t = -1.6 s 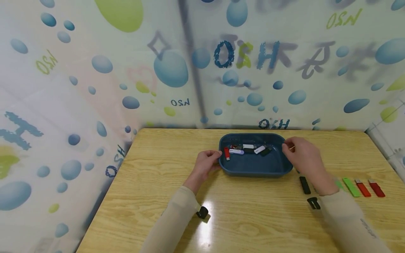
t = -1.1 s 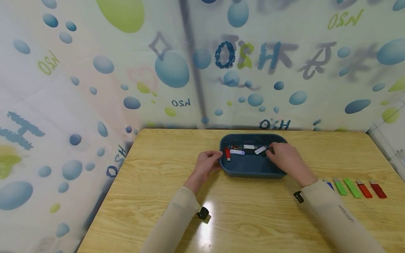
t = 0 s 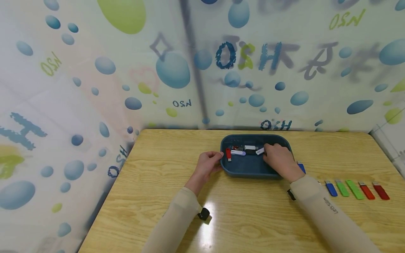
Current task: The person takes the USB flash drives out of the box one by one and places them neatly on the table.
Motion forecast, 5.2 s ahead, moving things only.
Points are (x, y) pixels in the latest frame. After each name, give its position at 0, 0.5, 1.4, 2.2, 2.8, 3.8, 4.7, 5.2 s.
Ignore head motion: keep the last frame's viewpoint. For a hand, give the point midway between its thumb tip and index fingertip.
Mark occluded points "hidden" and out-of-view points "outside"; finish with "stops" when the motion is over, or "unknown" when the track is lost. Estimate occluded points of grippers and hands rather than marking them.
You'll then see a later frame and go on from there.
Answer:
black USB flash drive: hidden hidden (274, 147) (301, 146) (312, 150) (311, 164) (312, 170) (311, 171)
right hand: (263, 156) (265, 154) (271, 151) (293, 147) (306, 153) (309, 168) stops

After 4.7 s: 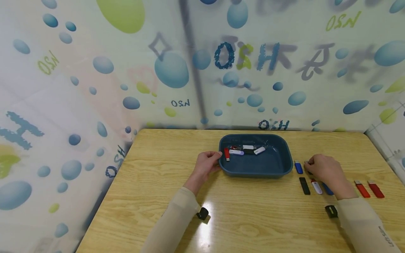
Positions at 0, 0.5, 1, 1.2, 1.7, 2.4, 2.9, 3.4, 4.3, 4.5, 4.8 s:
white USB flash drive: (259, 150) (259, 150) (259, 150) (259, 150) (259, 150) (258, 154) (259, 151) (262, 147) (272, 146) (276, 145) (286, 146)
right hand: (306, 170) (306, 168) (286, 143) (273, 145) (263, 153) (258, 153) (260, 154) (261, 153) (268, 149) (272, 148) (281, 148)

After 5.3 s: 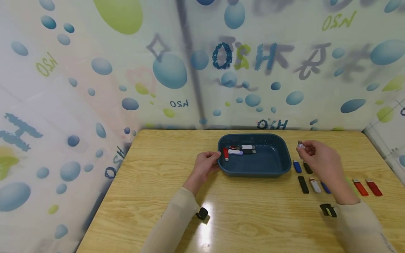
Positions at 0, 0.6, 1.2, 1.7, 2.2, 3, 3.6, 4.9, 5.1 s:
white USB flash drive: (301, 145) (319, 151) (321, 156) (319, 163) (317, 166) stops
right hand: (297, 148) (314, 153) (318, 159) (318, 164) (314, 168) (310, 156) (265, 149) (229, 154) (229, 153)

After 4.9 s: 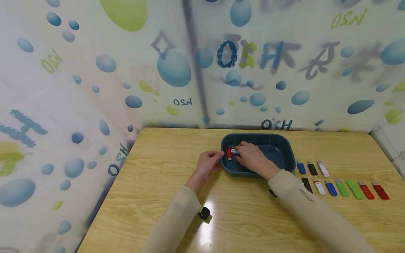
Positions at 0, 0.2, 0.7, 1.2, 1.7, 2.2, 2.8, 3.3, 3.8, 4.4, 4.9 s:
white and purple USB flash drive: (235, 151) (234, 151) (235, 151) (237, 154) (238, 155) (245, 151) (262, 149) (284, 146) (310, 145) (329, 149) (335, 155)
right hand: (232, 154) (232, 153) (232, 155) (234, 156) (236, 157) (242, 153) (259, 152) (281, 149) (306, 147) (326, 152) (335, 159)

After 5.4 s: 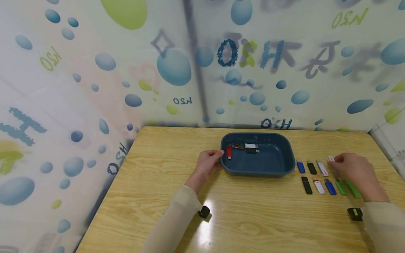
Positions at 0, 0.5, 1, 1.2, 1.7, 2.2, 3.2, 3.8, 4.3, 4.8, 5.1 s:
white and purple USB flash drive: (332, 160) (331, 164) (331, 165) (332, 167) stops
red USB flash drive: (229, 153) (229, 153) (229, 153) (229, 153) (229, 153) (229, 153) (229, 151) (232, 156) (235, 160) stops
right hand: (332, 164) (328, 171) (329, 172) (331, 166) (299, 149) (256, 149) (226, 158) (226, 157) (230, 160) stops

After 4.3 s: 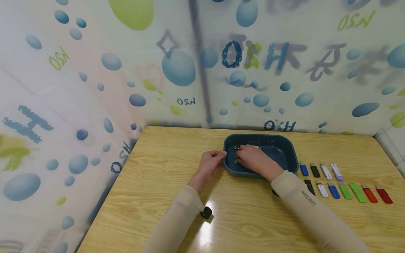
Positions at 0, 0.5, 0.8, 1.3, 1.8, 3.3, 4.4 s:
red USB flash drive: (238, 161) (239, 161) (239, 161) (246, 156) (260, 154) (332, 153) (350, 168)
right hand: (233, 161) (235, 162) (236, 161) (242, 159) (256, 158) (325, 157) (348, 168)

